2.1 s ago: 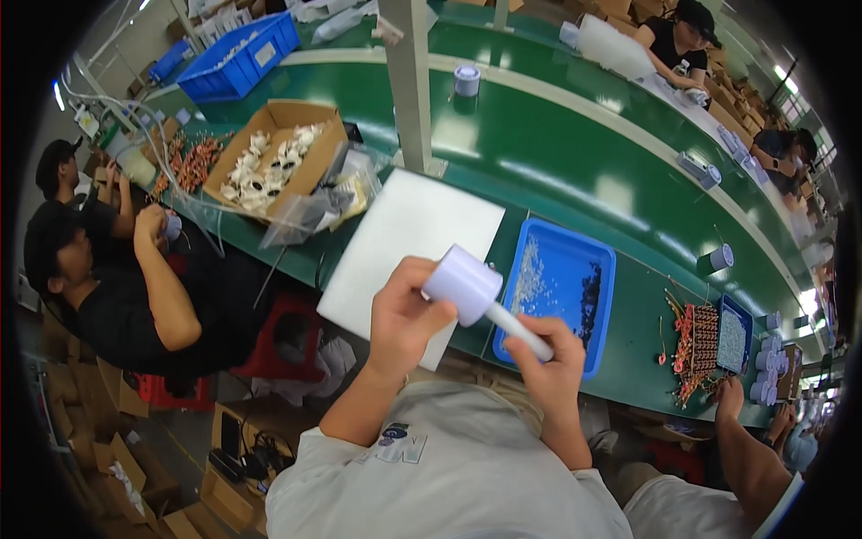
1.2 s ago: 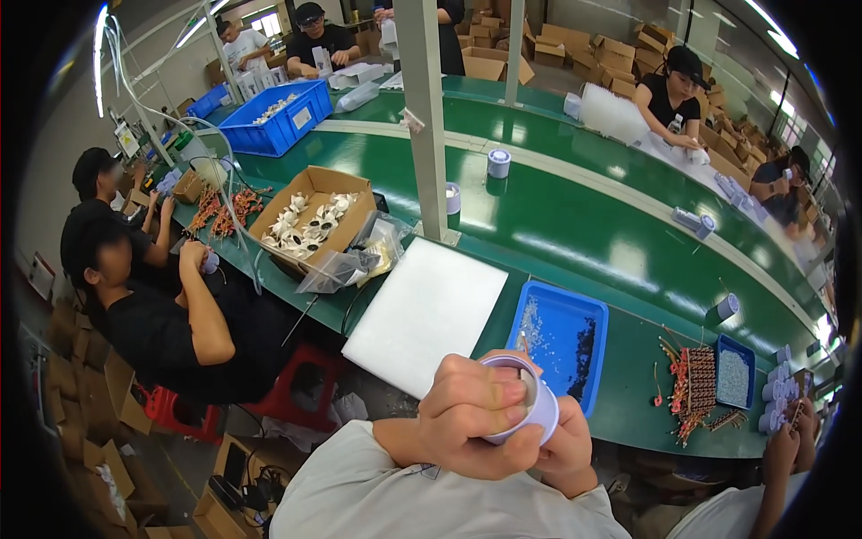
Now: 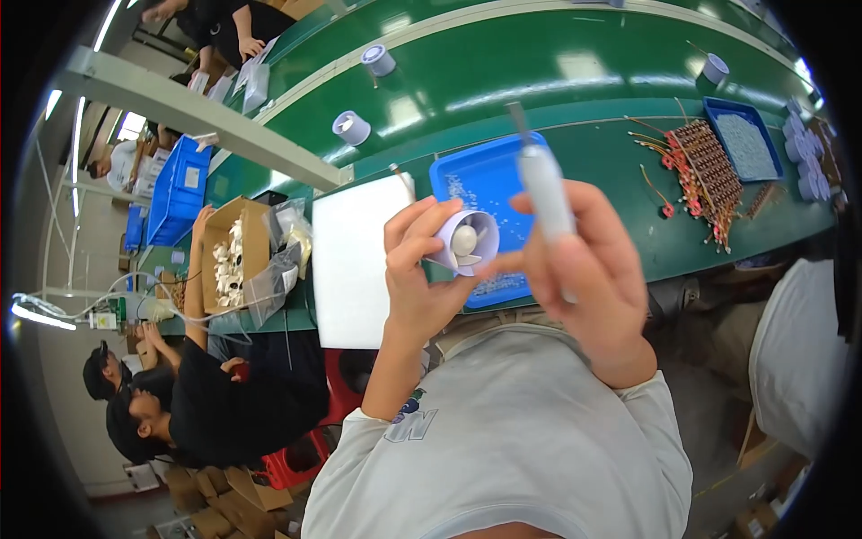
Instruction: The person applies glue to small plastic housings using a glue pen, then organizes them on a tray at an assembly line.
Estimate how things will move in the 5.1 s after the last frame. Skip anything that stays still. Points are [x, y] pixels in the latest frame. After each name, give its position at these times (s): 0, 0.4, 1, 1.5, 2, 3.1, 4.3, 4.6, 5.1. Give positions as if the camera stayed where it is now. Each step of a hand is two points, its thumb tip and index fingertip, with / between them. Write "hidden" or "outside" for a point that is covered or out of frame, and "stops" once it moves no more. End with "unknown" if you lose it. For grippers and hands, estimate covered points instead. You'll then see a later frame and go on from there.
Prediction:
white glue pen: [545, 195] [584, 235] [587, 263] [563, 226] [560, 217] [586, 209] [582, 211] [522, 225] [414, 262]
lavender plastic fan housing: [466, 241] [378, 174] [399, 141] stops
lavender plastic fan housing: [352, 128] [352, 128] [377, 112] [374, 202] [362, 289] [356, 293] [369, 289] [381, 284] [398, 279]
left hand: [487, 250]/[440, 234] [398, 186]/[373, 155] [386, 123]/[372, 95] [330, 216]/[345, 183] [310, 303]/[322, 272] [308, 311]/[312, 283] [312, 309]/[322, 280] [316, 316]/[321, 287] [330, 324]/[322, 304]
right hand: [559, 234]/[510, 198] [601, 247]/[556, 244] [596, 268]/[574, 259] [554, 227]/[558, 210] [550, 210]/[556, 208] [571, 204]/[578, 205] [569, 202]/[576, 201] [508, 216]/[518, 213] [406, 266]/[405, 253]

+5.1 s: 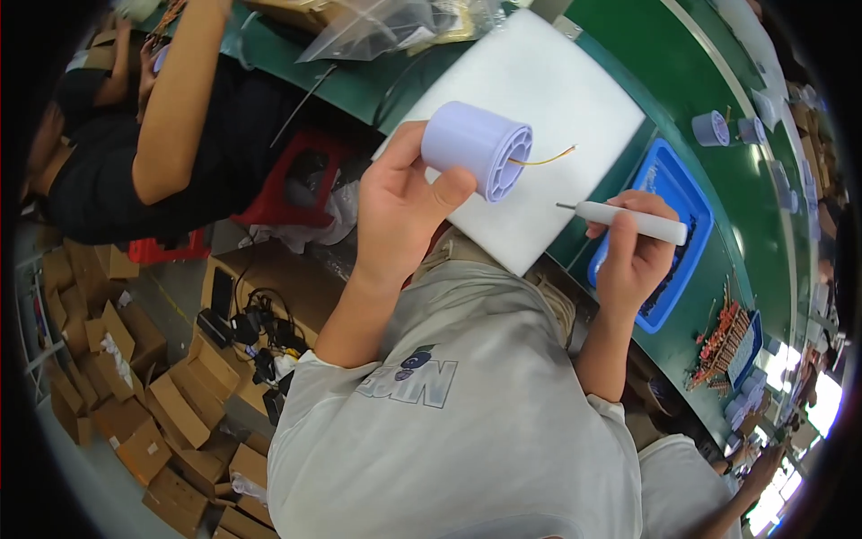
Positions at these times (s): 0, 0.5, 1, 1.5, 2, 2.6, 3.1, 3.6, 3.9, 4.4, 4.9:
white glue pen: [629, 221] [682, 305] [670, 304] [662, 331] [654, 355] [642, 291] [736, 380] [713, 362] [669, 373] [666, 361] [687, 287]
lavender plastic fan housing: [477, 150] [618, 235] [635, 247] [712, 384] [788, 413] [762, 308] [708, 322] [785, 308] [781, 173] [762, 190] [762, 190]
lavender plastic fan housing: hidden hidden hidden outside outside outside outside outside outside outside [514, 53]
left hand: [468, 173]/[460, 127] [582, 229]/[583, 199] [597, 248]/[594, 211] [701, 400]/[712, 387] [718, 332]/[724, 311] [679, 302]/[712, 242] [638, 285]/[688, 276] [671, 227]/[718, 202] [694, 120]/[711, 97] [601, 18]/outside [592, 49]/[612, 42]
right hand: [616, 213]/[626, 201] [680, 302]/[699, 286] [654, 303]/[683, 295] [609, 357]/[610, 343] [671, 324]/[649, 332] [640, 309]/[629, 306] [738, 380]/[734, 372] [720, 371]/[704, 355] [674, 379]/[663, 363] [666, 369]/[668, 355] [691, 284]/[692, 280]

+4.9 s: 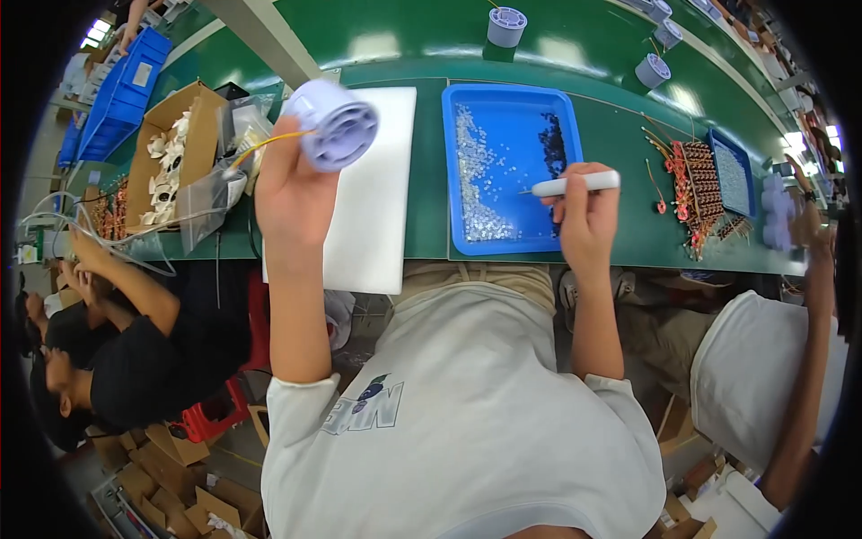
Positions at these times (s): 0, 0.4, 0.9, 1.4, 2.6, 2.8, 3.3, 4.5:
white glue pen: [574, 185] [553, 182] [565, 192] [600, 199] [397, 201] [380, 206] [426, 245] hidden
lavender plastic fan housing: [331, 125] [316, 186] [320, 200] [324, 207] [309, 240] [308, 244] [378, 238] [361, 422]
left hand: [283, 130]/[300, 103] [276, 203]/[291, 170] [275, 216]/[290, 186] [276, 223]/[292, 192] [252, 271]/[257, 247] [254, 275]/[262, 252] [326, 258]/[345, 237] [389, 456]/[347, 440]
right hand: [573, 179]/[576, 174] [543, 177]/[549, 172] [562, 187]/[568, 183] [590, 188]/[601, 187] [383, 199]/[389, 184] [366, 211]/[369, 194] [417, 245]/[434, 208] [411, 384]/[407, 373]

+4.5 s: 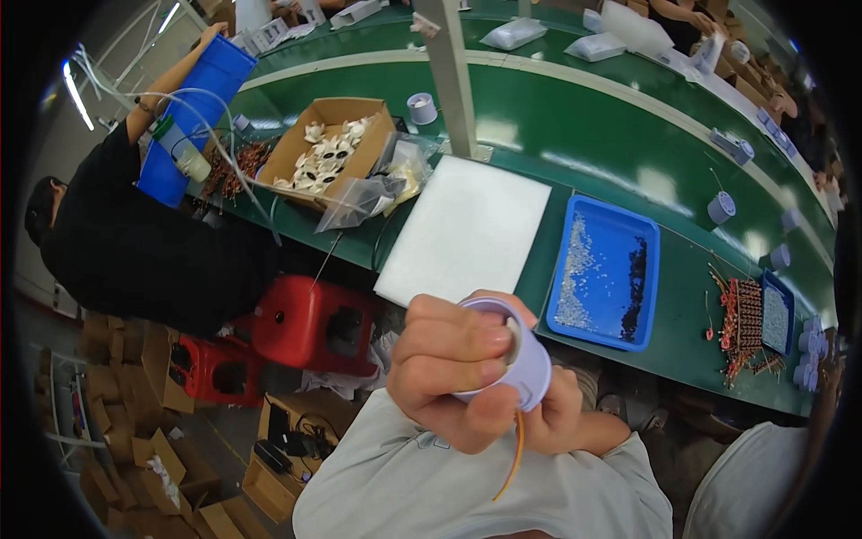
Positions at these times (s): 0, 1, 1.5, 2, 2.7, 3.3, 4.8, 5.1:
white glue pen: hidden [658, 310] [688, 326] [655, 392] [625, 317] [624, 296] [644, 293] [603, 261]
lavender plastic fan housing: [509, 354] [562, 255] [608, 243] [626, 167] stops
lavender plastic fan housing: [422, 108] [422, 108] [422, 108] [422, 108] [602, 144] [441, 262] [430, 247] [413, 256]
left hand: [516, 388]/[494, 364] [561, 280]/[539, 229] [590, 267]/[605, 218] [598, 131]/[586, 111] [582, 136]/[568, 100] [413, 248]/[431, 232] [391, 239]/[412, 222] [374, 255]/[392, 237]
right hand: [500, 387]/[498, 379] [668, 311]/[640, 302] [697, 335]/[668, 335] [666, 396]/[645, 392] [631, 324]/[635, 307] [622, 291]/[626, 289] [639, 285]/[645, 290] [595, 254]/[601, 252]

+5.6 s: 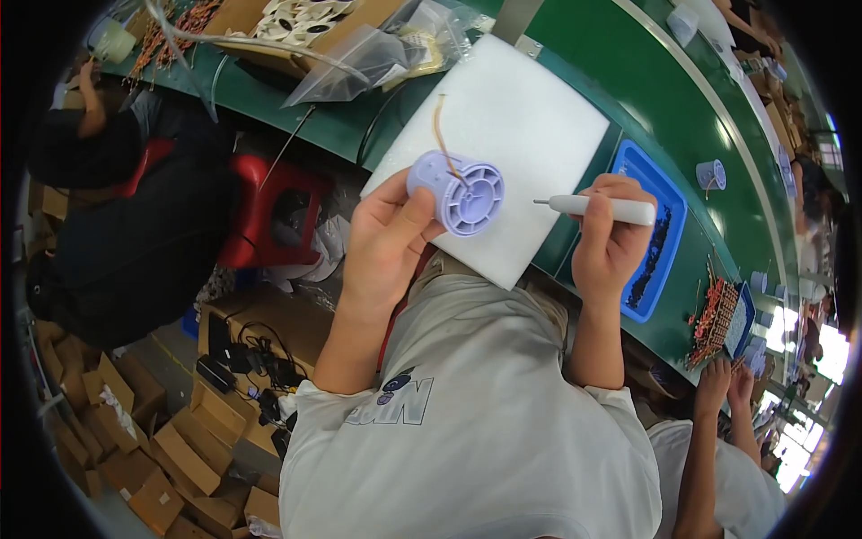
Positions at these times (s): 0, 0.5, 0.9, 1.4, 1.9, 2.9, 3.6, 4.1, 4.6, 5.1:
white glue pen: [601, 209] [663, 314] [664, 318] [665, 323] [604, 304] [622, 339] [655, 339] [733, 356] [673, 315] [677, 284]
lavender plastic fan housing: [455, 193] [587, 258] [604, 279] [615, 285] [602, 249] [739, 393] [726, 316] [717, 302] [707, 123] [732, 167]
left hand: [419, 185]/[444, 163] [546, 221]/[560, 222] [566, 243]/[573, 240] [573, 245]/[580, 242] [529, 250]/[523, 205] [681, 345]/[663, 312] [665, 299]/[678, 236] [639, 279]/[692, 266] [648, 99]/[649, 72] [591, 67]/[573, 49]
right hand: [588, 196]/[603, 190] [668, 314]/[678, 293] [663, 315]/[680, 300] [661, 319]/[681, 305] [590, 322]/[628, 299] [617, 341]/[606, 332] [658, 343]/[643, 333] [733, 363]/[717, 352] [665, 330]/[667, 318] [679, 282]/[679, 278]

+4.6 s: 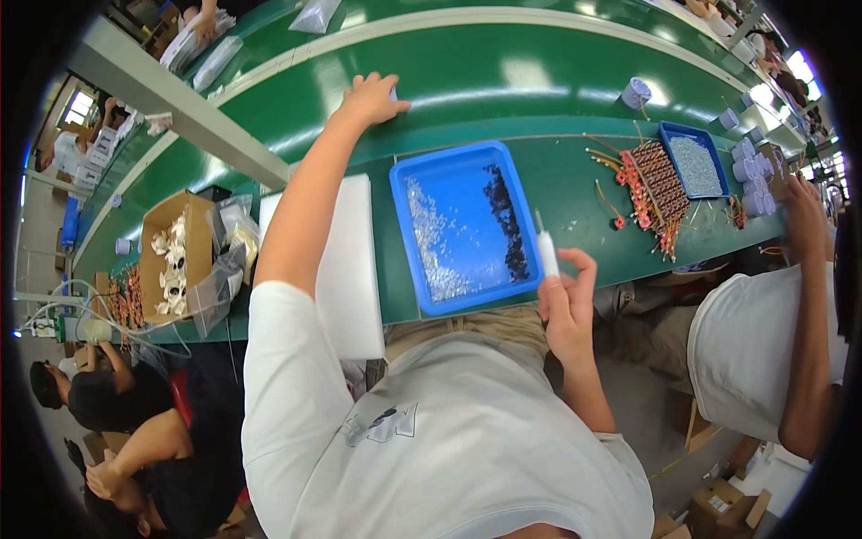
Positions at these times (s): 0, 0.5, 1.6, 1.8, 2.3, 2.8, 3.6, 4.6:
white glue pen: [548, 256] [531, 224] [543, 216] [537, 208] [532, 204] [461, 217] [538, 247] [621, 220]
lavender plastic fan housing: [392, 94] [429, 99] stops
left hand: [407, 102]/[393, 80] [343, 137]/[331, 134] [312, 131]/[307, 145] [308, 129]/[307, 143] [306, 123]/[310, 138] [313, 120]/[317, 133] [333, 118]/[331, 125] [352, 119]/[341, 113]
right hand: [549, 277]/[546, 263] [529, 222]/[531, 218] [529, 206]/[535, 208] [525, 202]/[532, 204] [519, 202]/[527, 203] [451, 210]/[460, 206] [542, 236]/[542, 233] [634, 215]/[623, 208]

